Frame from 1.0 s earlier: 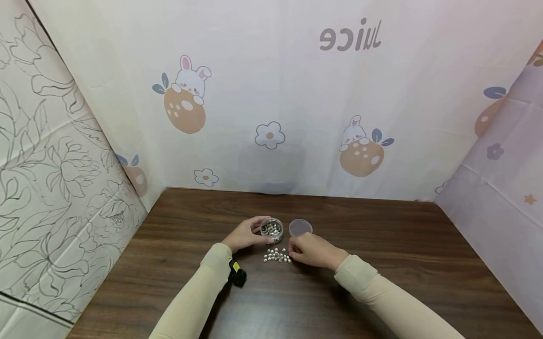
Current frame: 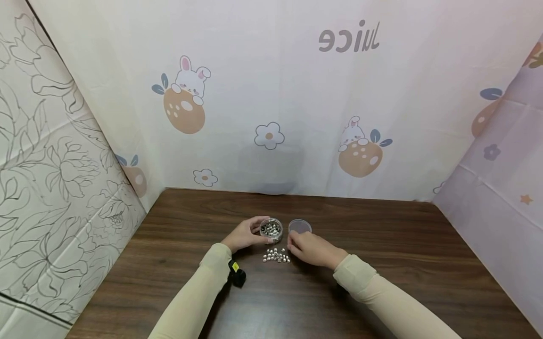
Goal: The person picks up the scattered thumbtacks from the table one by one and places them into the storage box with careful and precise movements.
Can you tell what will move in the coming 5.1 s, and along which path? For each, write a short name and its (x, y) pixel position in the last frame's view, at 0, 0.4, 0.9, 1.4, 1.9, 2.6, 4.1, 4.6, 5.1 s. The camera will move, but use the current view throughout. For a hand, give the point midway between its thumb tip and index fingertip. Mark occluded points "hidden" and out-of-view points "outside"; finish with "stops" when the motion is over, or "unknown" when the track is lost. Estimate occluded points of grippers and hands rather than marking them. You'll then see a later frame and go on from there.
silver thumbtack: (288, 247) (283, 236) (279, 223) (276, 221) hidden hidden hidden hidden hidden
silver thumbtack: (288, 260) (288, 260) (288, 260) (288, 260) (288, 260) (288, 260) (289, 259) (288, 249) (285, 237)
right hand: (297, 248) (291, 239) (286, 226) (285, 223) (290, 231) (293, 254) (299, 257) (297, 251) (294, 238)

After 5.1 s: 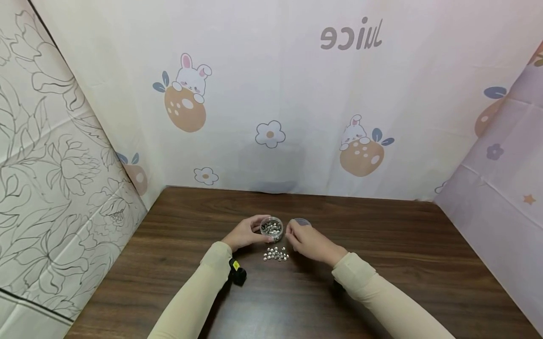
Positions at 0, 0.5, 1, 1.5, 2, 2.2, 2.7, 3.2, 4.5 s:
silver thumbtack: (286, 235) (281, 224) (278, 222) hidden hidden hidden hidden hidden hidden
silver thumbtack: (283, 249) (283, 249) (283, 249) (283, 249) (283, 249) (283, 249) (284, 249) (284, 248) (281, 237)
right hand: (295, 237) (289, 228) (286, 225) (290, 228) (292, 244) (292, 248) (292, 250) (293, 249) (289, 238)

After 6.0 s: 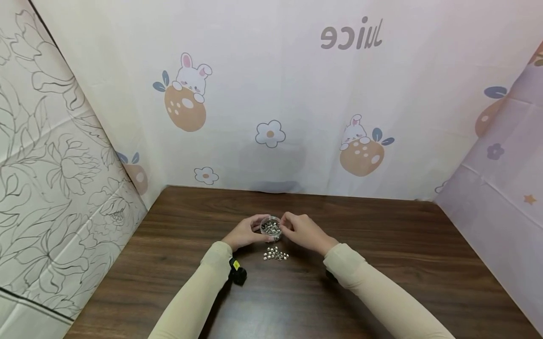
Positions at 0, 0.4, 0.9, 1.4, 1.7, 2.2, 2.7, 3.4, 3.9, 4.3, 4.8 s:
silver thumbtack: (288, 255) (288, 255) (287, 255) (287, 254) (286, 250) (287, 244) (285, 236) (276, 224) (272, 219) hidden hidden
right hand: (289, 228) (292, 244) (295, 255) (297, 255) (296, 250) (295, 246) (293, 239) (284, 228) (281, 221) (284, 226) (289, 241)

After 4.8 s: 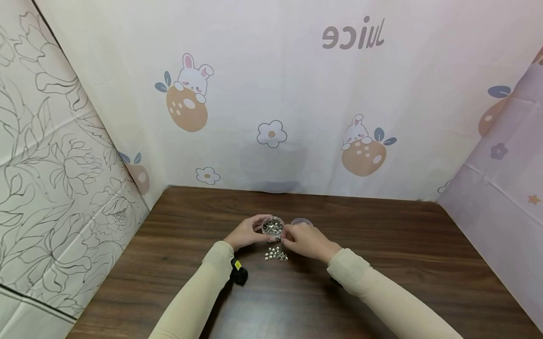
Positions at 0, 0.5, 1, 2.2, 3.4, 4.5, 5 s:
silver thumbtack: hidden hidden (285, 252) (285, 242) (275, 223) hidden hidden
right hand: (290, 242) (294, 254) (294, 255) (293, 243) (283, 227) (291, 244) (294, 259)

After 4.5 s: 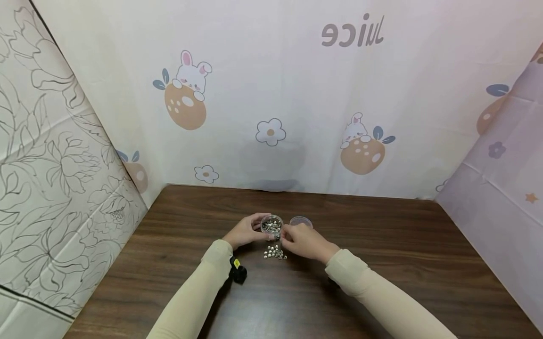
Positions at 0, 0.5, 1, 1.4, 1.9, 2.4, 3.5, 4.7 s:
silver thumbtack: (285, 257) (285, 257) (285, 257) (285, 257) (285, 254) (283, 236) (272, 219) hidden
right hand: (290, 242) (293, 257) (293, 259) (295, 256) (295, 254) (291, 239) (280, 224) (287, 242)

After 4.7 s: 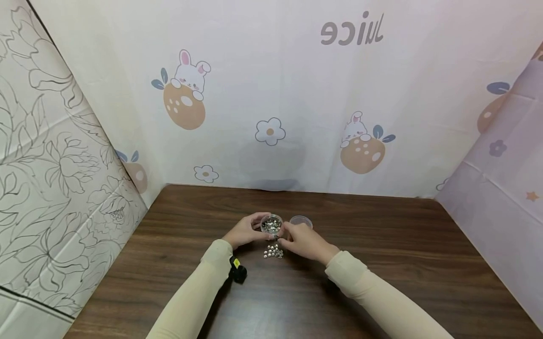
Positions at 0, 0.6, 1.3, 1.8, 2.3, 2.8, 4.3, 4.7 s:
silver thumbtack: hidden hidden (282, 251) (281, 242) (279, 221) (277, 218) hidden hidden
right hand: (287, 241) (290, 251) (292, 252) (289, 247) (287, 225) (285, 222) (291, 256) (291, 258)

